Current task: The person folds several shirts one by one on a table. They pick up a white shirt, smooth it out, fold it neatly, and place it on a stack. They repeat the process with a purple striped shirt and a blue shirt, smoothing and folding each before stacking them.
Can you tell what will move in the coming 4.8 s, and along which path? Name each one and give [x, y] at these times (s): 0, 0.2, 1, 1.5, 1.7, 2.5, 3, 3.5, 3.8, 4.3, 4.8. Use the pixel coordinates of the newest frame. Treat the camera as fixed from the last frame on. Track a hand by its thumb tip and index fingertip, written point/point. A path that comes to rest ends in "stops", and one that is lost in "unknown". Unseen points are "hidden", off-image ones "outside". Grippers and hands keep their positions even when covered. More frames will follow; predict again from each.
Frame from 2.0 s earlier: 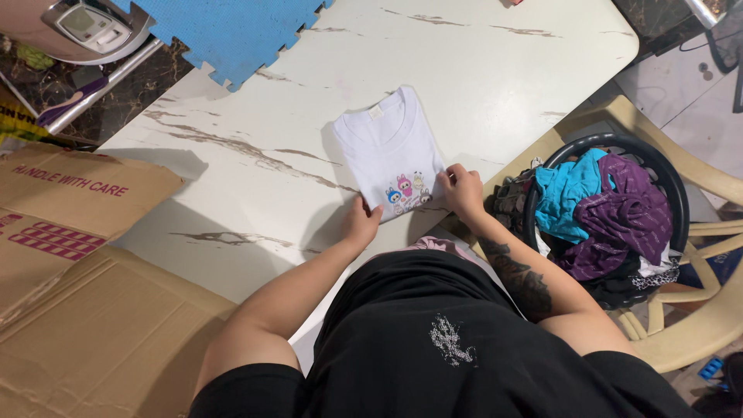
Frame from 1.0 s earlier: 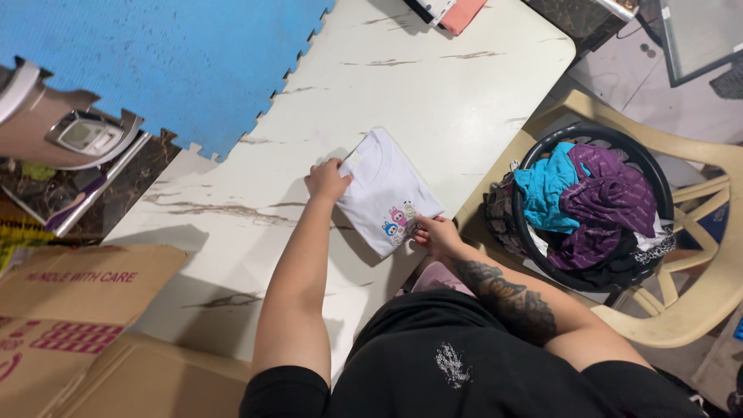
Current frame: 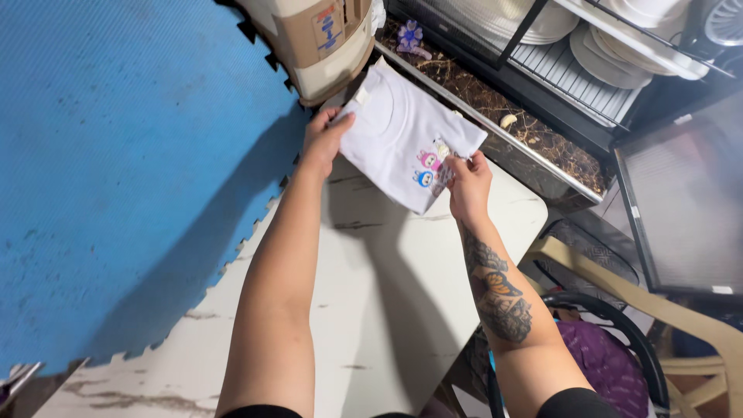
white T-shirt with cartoon print: [405, 137] [405, 12] outside stops
purple striped tank top: [600, 362] [600, 362] [600, 362] [600, 362] [600, 362] [537, 362] [481, 321] [326, 310] [328, 309] [328, 296] [335, 289]
left hand: [352, 117]/[346, 114] [347, 87]/[342, 92] [380, 201]/[364, 189] [481, 393]/[486, 377] outside outside/[529, 413] outside/[402, 400] [279, 400]/[257, 379] [277, 412]/[261, 401] outside/[299, 405] outside
right hand: [451, 160]/[457, 151] [437, 119]/[442, 114] [432, 185]/[446, 175] [483, 400]/[482, 388] outside outside outside [370, 357]/[365, 347] outside [387, 416]/[389, 404] outside

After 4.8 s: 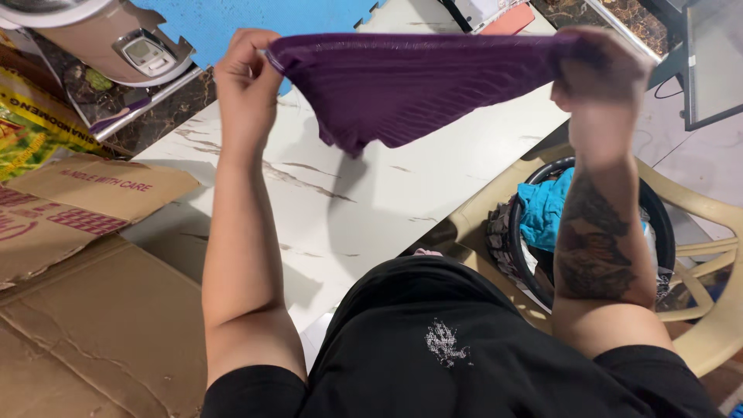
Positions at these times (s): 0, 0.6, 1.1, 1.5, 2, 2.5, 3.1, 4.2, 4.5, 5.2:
purple striped tank top: [406, 84] [402, 32] [414, 124] [425, 134] [473, 160] [390, 68] [394, 149] [400, 162] [394, 184] [402, 171]
left hand: [290, 52]/[289, 49] [312, 33]/[318, 17] [448, 197]/[450, 185] [396, 146]/[401, 130] [290, 128]/[294, 121] [213, 74]/[215, 65] [317, 208]/[321, 200] [403, 162]/[385, 134] [332, 159]/[304, 149] [285, 187]/[270, 183]
right hand: [567, 54]/[559, 39] [581, 19]/outside [446, 204]/[449, 177] [499, 166]/[502, 157] [712, 132]/[718, 121] [580, 38]/[581, 25] [506, 169]/[500, 162] [411, 160]/[412, 135] [458, 126]/[472, 104] [444, 120]/[461, 94]

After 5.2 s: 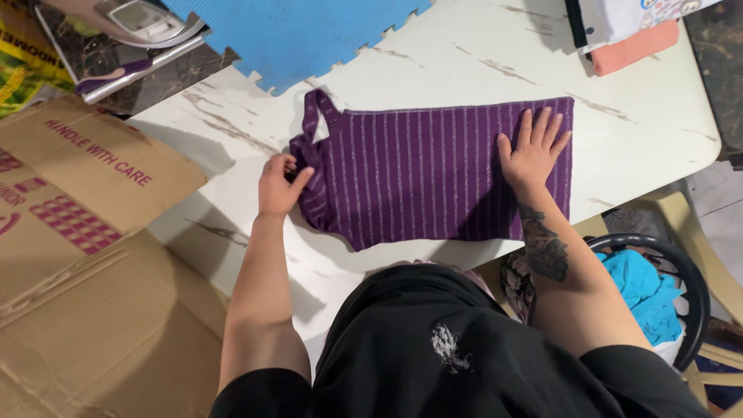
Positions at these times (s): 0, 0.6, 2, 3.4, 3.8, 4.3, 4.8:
purple striped tank top: [435, 174] [406, 162] [401, 167] [395, 174] [387, 177] [393, 167] [396, 165]
left hand: [309, 172]/[293, 163] [249, 208]/[238, 209] [267, 150]/[260, 146] [384, 187]/[362, 158] [374, 221]/[361, 191] [339, 238]/[324, 215] [340, 232]/[340, 227]
right hand: [501, 138]/[530, 112] [477, 178]/[497, 154] [471, 136]/[491, 112] [439, 177]/[450, 150] [428, 203]/[440, 176] [543, 201]/[565, 191] [549, 209]/[548, 194]

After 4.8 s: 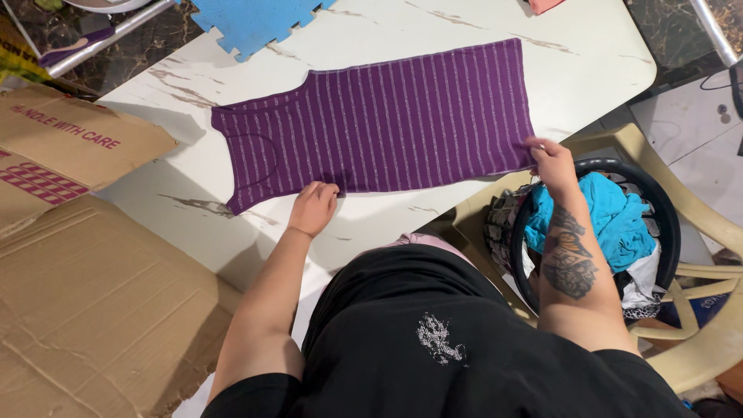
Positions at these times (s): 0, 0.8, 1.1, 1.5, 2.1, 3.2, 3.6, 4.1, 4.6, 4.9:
purple striped tank top: [381, 125] [380, 125] [378, 120] [375, 120] [375, 119] [380, 112] [372, 112] [375, 108] [367, 116] [382, 113]
left hand: [335, 195]/[334, 190] [326, 145]/[313, 134] [322, 150]/[310, 135] [325, 145]/[309, 126] [337, 142]/[332, 127] [309, 175]/[313, 158] [244, 183]/[240, 176] [243, 166]/[230, 148] [347, 157]/[324, 125] [315, 120]/[295, 98]
right hand: [528, 153]/[526, 140] [509, 118]/[522, 101] [516, 114]/[523, 97] [520, 116]/[526, 101] [509, 112]/[511, 97] [432, 132]/[442, 105] [380, 154]/[381, 124] [407, 147]/[411, 119] [479, 123]/[492, 100] [483, 90]/[498, 68]

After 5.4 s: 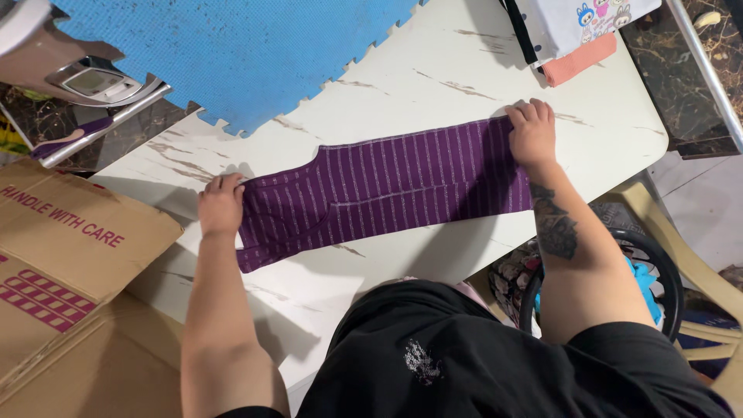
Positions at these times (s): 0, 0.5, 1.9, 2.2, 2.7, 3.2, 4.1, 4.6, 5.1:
purple striped tank top: [385, 186] [393, 189] [392, 197] [388, 189] [368, 204] [373, 205] [374, 209] [376, 208] [368, 209]
left hand: [242, 189]/[240, 178] [241, 196]/[239, 188] [283, 198]/[247, 186] [286, 195]/[258, 181] [402, 170]/[428, 184] [412, 202]/[395, 185] [417, 204]/[389, 186] [418, 200]/[403, 185] [423, 227]/[410, 189]
right hand: [516, 129]/[510, 110] [536, 162]/[534, 157] [521, 166]/[539, 147] [526, 164]/[541, 165] [453, 190]/[471, 165] [489, 200]/[488, 194] [482, 199]/[496, 183] [483, 201]/[495, 185] [443, 204]/[455, 177]

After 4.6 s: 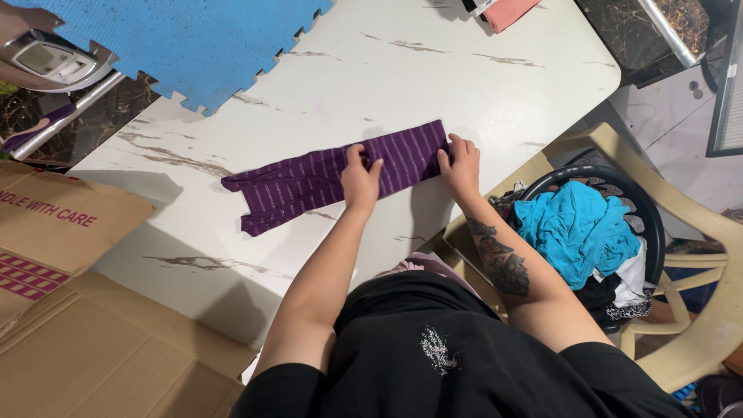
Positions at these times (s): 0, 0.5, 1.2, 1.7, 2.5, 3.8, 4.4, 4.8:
purple striped tank top: [340, 174] [333, 176] [404, 146] [371, 162] [367, 163] [388, 180] [384, 178] [384, 173]
left hand: [379, 160]/[362, 148] [388, 185]/[370, 151] [362, 167]/[353, 151] [334, 163]/[345, 162] [370, 171]/[347, 143] [321, 195]/[329, 185] [372, 175]/[363, 148] [352, 176]/[331, 165]
right hand: [441, 152]/[451, 135] [404, 161]/[412, 133] [491, 116]/[504, 113] [363, 189]/[368, 174] [379, 167]/[380, 141] [447, 201]/[432, 196] [404, 190]/[407, 163] [428, 179]/[442, 173]

